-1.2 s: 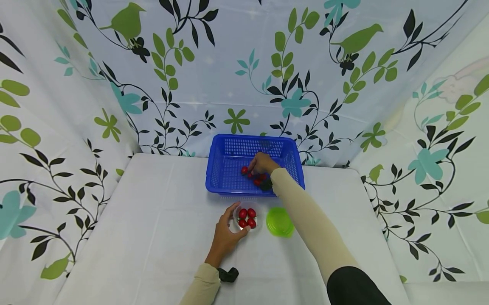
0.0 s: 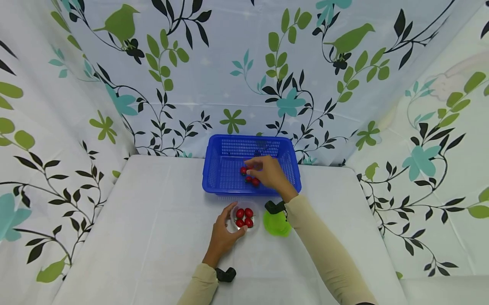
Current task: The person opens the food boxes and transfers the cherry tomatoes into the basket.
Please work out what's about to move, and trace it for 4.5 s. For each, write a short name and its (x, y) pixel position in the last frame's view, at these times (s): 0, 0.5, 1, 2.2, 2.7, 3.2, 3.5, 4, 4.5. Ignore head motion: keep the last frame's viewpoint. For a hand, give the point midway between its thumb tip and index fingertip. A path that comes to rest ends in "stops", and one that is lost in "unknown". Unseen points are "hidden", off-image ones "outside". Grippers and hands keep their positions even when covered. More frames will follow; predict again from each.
red cherry tomato: (248, 213) (248, 213) (248, 213) (248, 213) (248, 213) (238, 213) (238, 213) (240, 210) (244, 206)
right hand: (242, 168) (246, 182) (246, 194) (240, 211) (240, 211) (235, 212) (233, 212) (236, 210) (240, 206)

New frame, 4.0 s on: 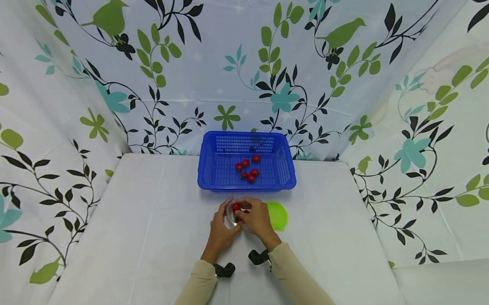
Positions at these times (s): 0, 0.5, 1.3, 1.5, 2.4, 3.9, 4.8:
red cherry tomato: (235, 207) (239, 203) (240, 194) (240, 192) (238, 178) (238, 170) (238, 163)
right hand: (232, 206) (235, 202) (236, 192) (236, 191) (234, 177) (234, 170) (233, 162)

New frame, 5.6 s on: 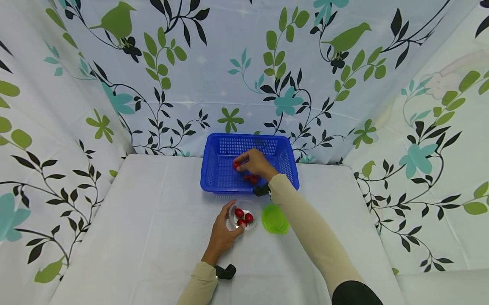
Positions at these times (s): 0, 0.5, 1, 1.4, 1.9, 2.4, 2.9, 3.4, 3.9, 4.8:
right hand: (232, 166) (233, 168) (233, 171) (233, 173) (233, 172) (234, 171) (232, 162) (236, 163) (240, 182) (240, 201)

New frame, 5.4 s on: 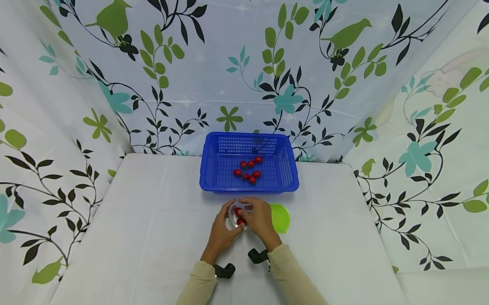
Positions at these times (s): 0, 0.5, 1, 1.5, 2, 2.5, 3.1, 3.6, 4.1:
red cherry tomato: (238, 212) (237, 212) (235, 211) (236, 210) (240, 206) (244, 199) (247, 188) (253, 179) (260, 171)
right hand: (235, 205) (232, 212) (230, 212) (231, 210) (235, 206) (239, 199) (242, 187) (248, 178) (255, 170)

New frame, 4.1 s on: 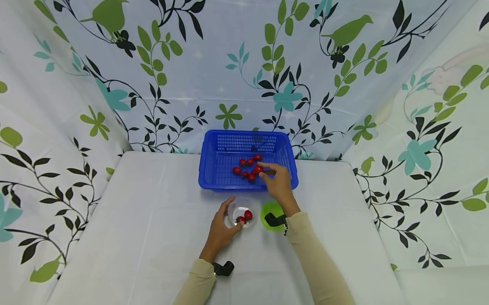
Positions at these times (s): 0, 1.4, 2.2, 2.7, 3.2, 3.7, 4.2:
red cherry tomato: (259, 169) (261, 160) (259, 161) (258, 160) (258, 162) stops

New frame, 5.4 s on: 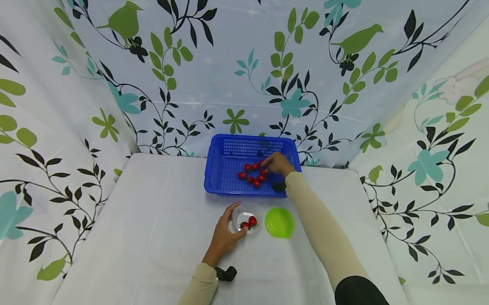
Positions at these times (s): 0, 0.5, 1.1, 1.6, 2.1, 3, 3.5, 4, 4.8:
right hand: (261, 169) (260, 164) (258, 169) (256, 178) (254, 188) (251, 204) (246, 212) (243, 216) (242, 214)

